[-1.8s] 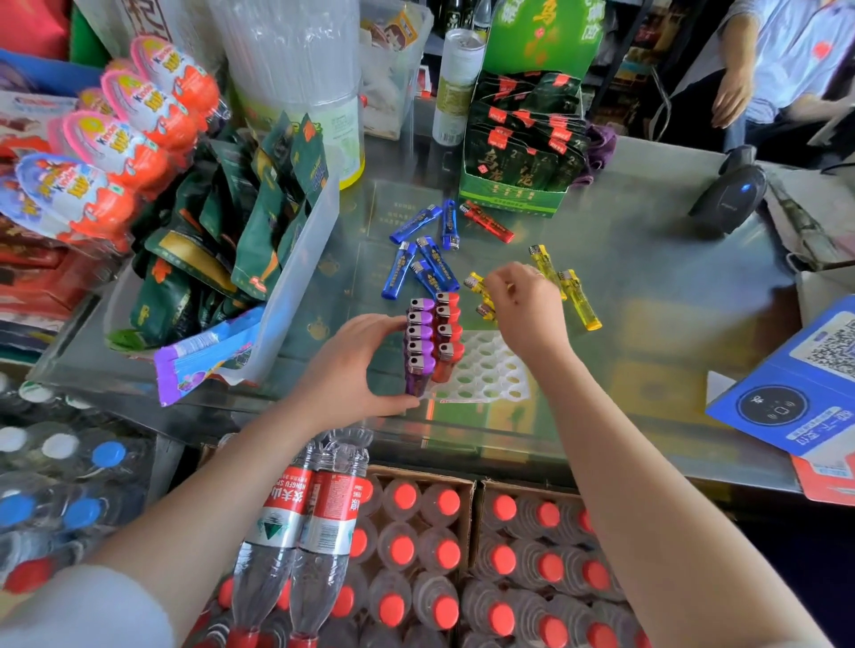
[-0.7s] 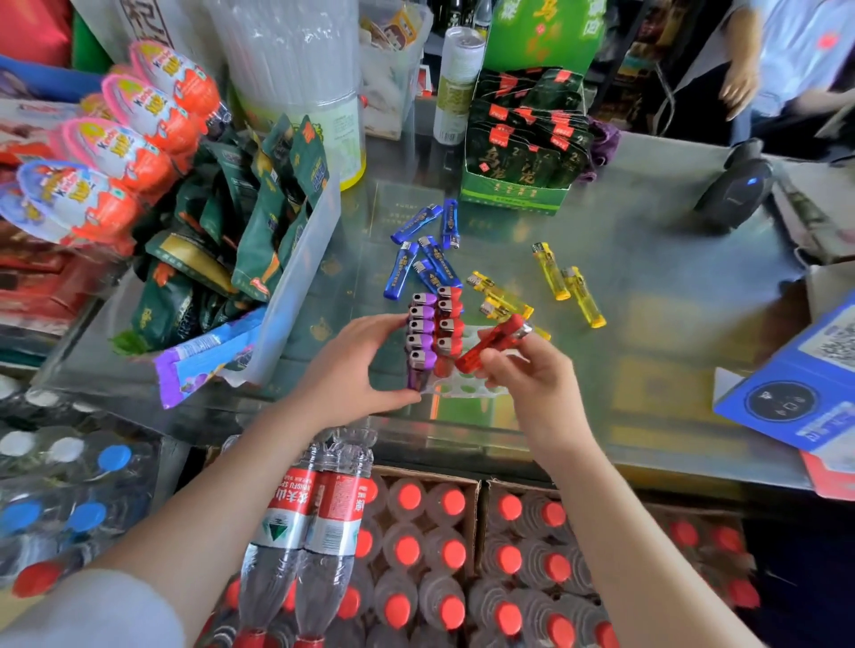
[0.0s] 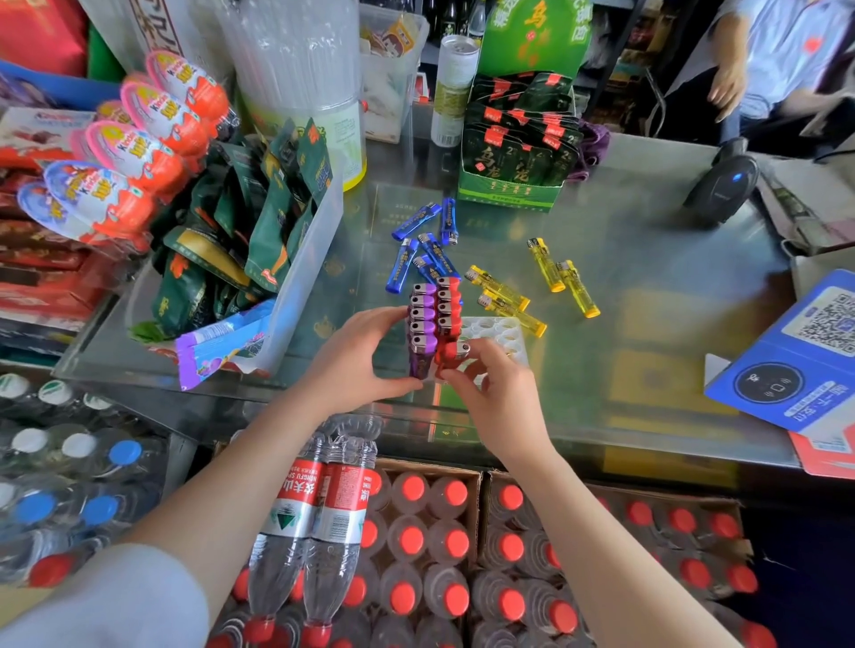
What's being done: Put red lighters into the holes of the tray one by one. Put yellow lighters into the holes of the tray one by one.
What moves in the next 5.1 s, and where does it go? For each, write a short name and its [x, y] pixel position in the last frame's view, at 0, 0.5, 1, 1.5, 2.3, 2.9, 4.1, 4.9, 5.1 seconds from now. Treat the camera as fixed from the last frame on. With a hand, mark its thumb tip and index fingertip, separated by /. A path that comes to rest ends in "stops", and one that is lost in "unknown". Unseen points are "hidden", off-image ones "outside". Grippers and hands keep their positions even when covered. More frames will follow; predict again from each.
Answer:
red lighter: [450, 357] [496, 338] [474, 357] [457, 355] [448, 367] stops
yellow lighter: [514, 317] [514, 317] [514, 317] [514, 317] [515, 299] [478, 298] stops
yellow lighter: [497, 287] [497, 287] [497, 287] [497, 287] [497, 287] [497, 287] [485, 285] [485, 318] [481, 321]
right hand: [443, 368]/[451, 357] [479, 337]/[502, 344] [448, 361]/[463, 361] [429, 380]/[467, 371] [526, 312]/[523, 300] [459, 321]/[468, 317] [497, 290]/[492, 276] [468, 336]/[490, 320] [467, 338]/[488, 328]

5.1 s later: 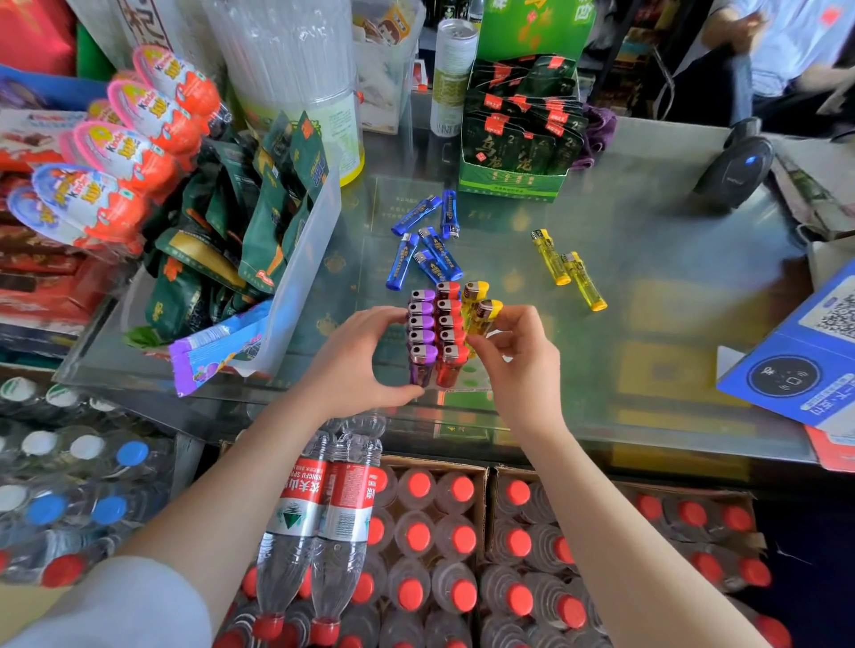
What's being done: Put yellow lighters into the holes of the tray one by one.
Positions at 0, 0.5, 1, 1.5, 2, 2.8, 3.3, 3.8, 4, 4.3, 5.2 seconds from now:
yellow lighter: [482, 319] [493, 320] [478, 309] [478, 307] stops
yellow lighter: [550, 257] [550, 257] [550, 257] [550, 257] [550, 257] [544, 247] [512, 314] [480, 327] [472, 332] [475, 329] [481, 324]
right hand: [469, 335]/[490, 326] [480, 331]/[501, 323] [465, 326]/[485, 320] [468, 321]/[479, 316] [468, 324]/[478, 316] [557, 260]/[557, 254] [497, 327]/[506, 329] [472, 345]/[490, 344] [487, 348]/[484, 353] [470, 346]/[482, 330] [470, 337]/[482, 338]

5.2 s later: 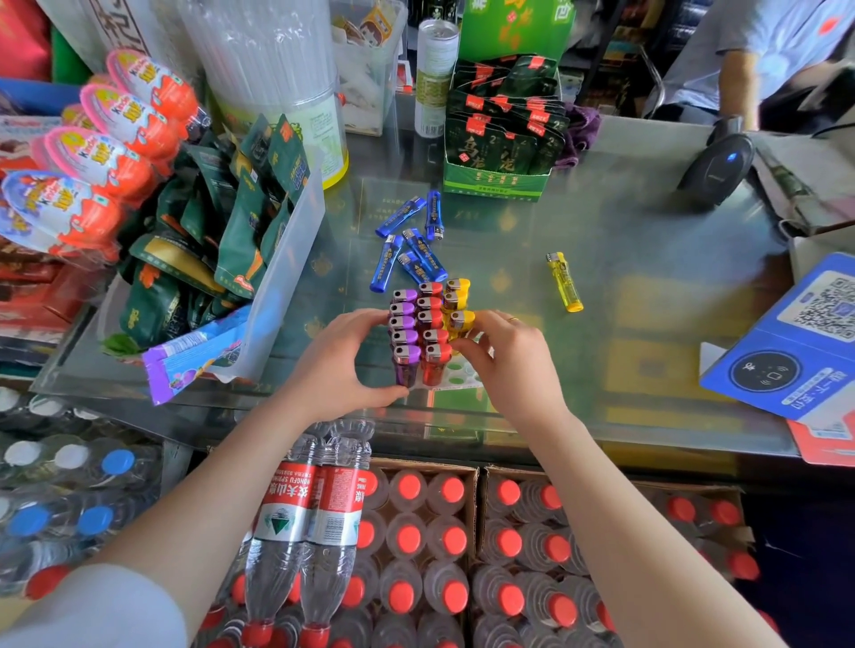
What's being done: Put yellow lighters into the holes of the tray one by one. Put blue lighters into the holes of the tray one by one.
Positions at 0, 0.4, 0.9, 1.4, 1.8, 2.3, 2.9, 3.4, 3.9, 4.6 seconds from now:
yellow lighter: [460, 326] [412, 302] stops
yellow lighter: [565, 282] [565, 282] [522, 293] [477, 336] [462, 344] [421, 333] stops
blue lighter: [425, 254] [425, 254] [425, 254] [425, 254] [425, 254] [425, 254] [425, 254] [420, 247] [450, 283] [436, 293]
left hand: [413, 385]/[405, 316] [412, 387]/[404, 314] [411, 386]/[403, 314] [412, 386]/[406, 317] [412, 385]/[406, 317] [413, 385]/[405, 317] [391, 383]/[380, 321] [377, 378]/[365, 313] stops
right hand: [453, 338]/[466, 339] [511, 313]/[525, 296] [531, 305]/[538, 285] [459, 351]/[477, 354] [449, 355]/[473, 356] [470, 350]/[460, 292] [483, 278]/[460, 261] [429, 260]/[435, 262] [453, 304]/[453, 295] [444, 316]/[446, 310]

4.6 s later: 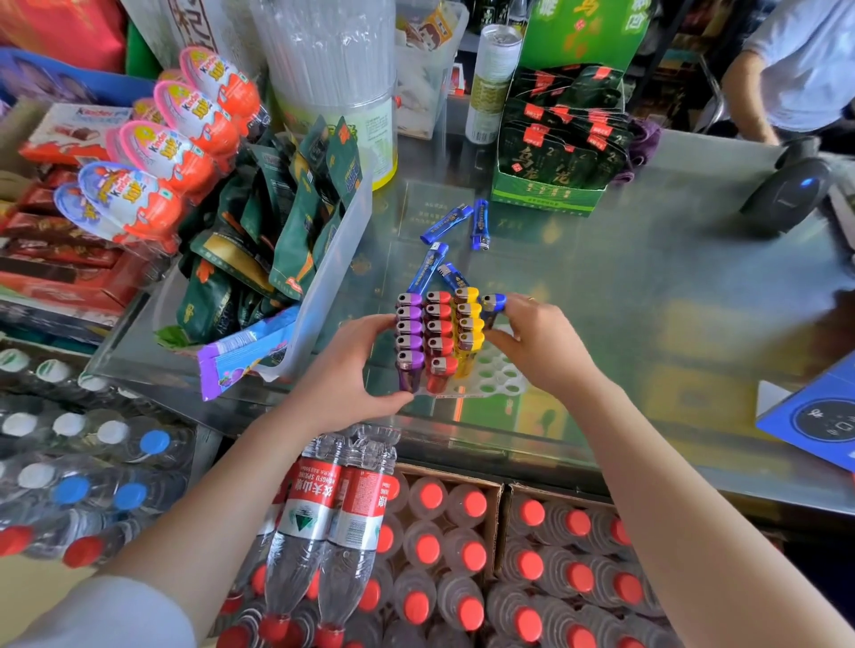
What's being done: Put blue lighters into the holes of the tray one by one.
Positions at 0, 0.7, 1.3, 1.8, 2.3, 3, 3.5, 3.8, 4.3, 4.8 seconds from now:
blue lighter: [490, 313] [487, 286] stops
blue lighter: [453, 278] [456, 281] [512, 311] [491, 318] [487, 300] stops
blue lighter: [481, 224] [481, 224] [481, 224] [481, 224] [481, 224] [492, 241] [512, 293] [496, 323] [486, 326] [486, 317]
right hand: [486, 330]/[488, 324] [496, 297]/[477, 289] [501, 331]/[498, 322] [492, 336]/[491, 316] [535, 312]/[509, 296] [520, 254]/[492, 240] [496, 288]/[500, 282] [488, 324]/[492, 310] [474, 332]/[494, 310] [518, 292]/[508, 270]

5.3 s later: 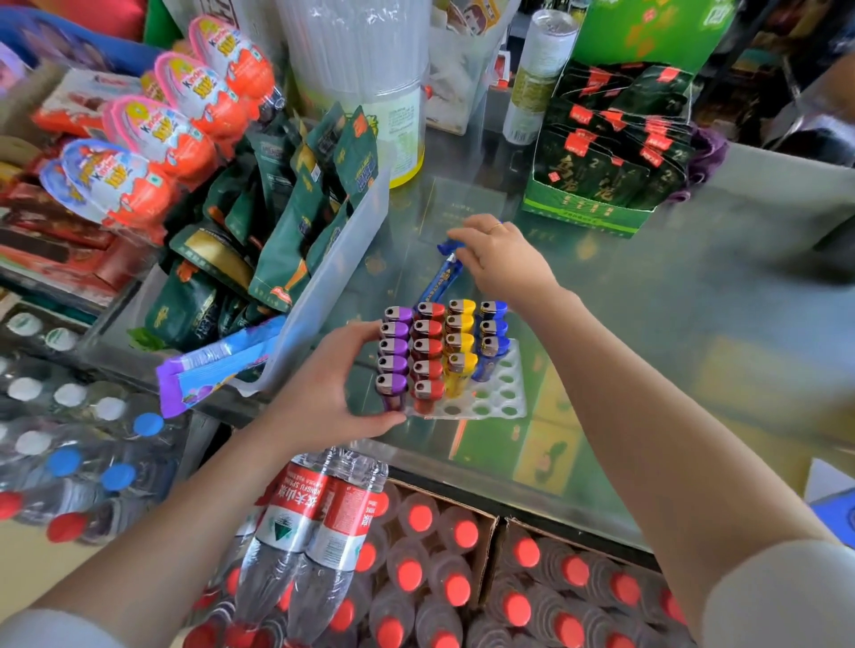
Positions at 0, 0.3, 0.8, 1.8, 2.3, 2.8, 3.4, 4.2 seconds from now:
blue lighter: [456, 244] [502, 267] [536, 362] [496, 398] [521, 409] [496, 398] stops
blue lighter: [441, 281] hidden hidden hidden hidden hidden hidden [565, 360]
right hand: [463, 246]/[454, 237] [511, 277]/[508, 237] [521, 354]/[530, 338] [492, 384]/[491, 371] [511, 384]/[515, 377] [496, 380]/[499, 370] [505, 312]/[490, 295] [561, 353]/[568, 346]

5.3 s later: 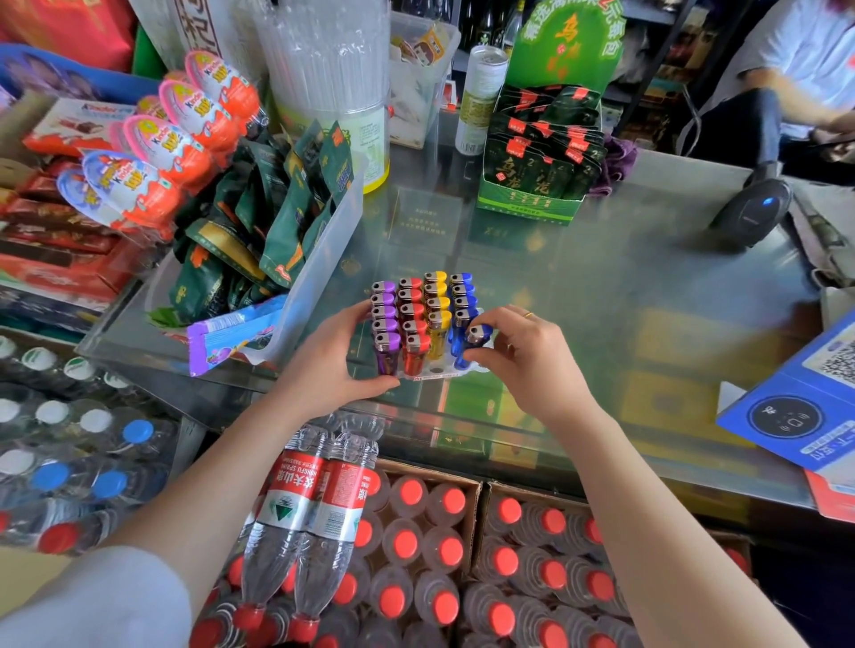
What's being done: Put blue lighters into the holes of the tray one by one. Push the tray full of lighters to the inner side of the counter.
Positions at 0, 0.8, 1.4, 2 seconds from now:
white plastic lighter tray: [444, 346] [444, 346] [440, 333] [431, 230]
red lighter: [414, 354] [414, 354] [410, 334] [405, 221]
yellow lighter: [434, 279] [434, 279] [443, 266] [443, 179]
yellow lighter: [436, 293] [436, 293] [441, 277] [440, 186]
yellow lighter: [437, 306] [437, 306] [440, 290] [434, 196]
yellow lighter: [438, 331] [438, 331] [438, 318] [427, 217]
blue lighter: [461, 281] [461, 281] [469, 268] [464, 185]
blue lighter: [462, 293] [462, 293] [467, 279] [460, 193]
blue lighter: [464, 305] [464, 305] [467, 290] [456, 199]
blue lighter: [464, 319] [464, 319] [470, 301] [453, 198]
blue lighter: [473, 342] [467, 342] [462, 334] [444, 234]
left hand: [400, 380]/[385, 305] [402, 379]/[385, 302] [396, 350]/[383, 304] [403, 236]/[400, 214]
right hand: [467, 351]/[471, 331] [460, 356]/[482, 347] [452, 366]/[475, 319] [434, 258]/[470, 241]

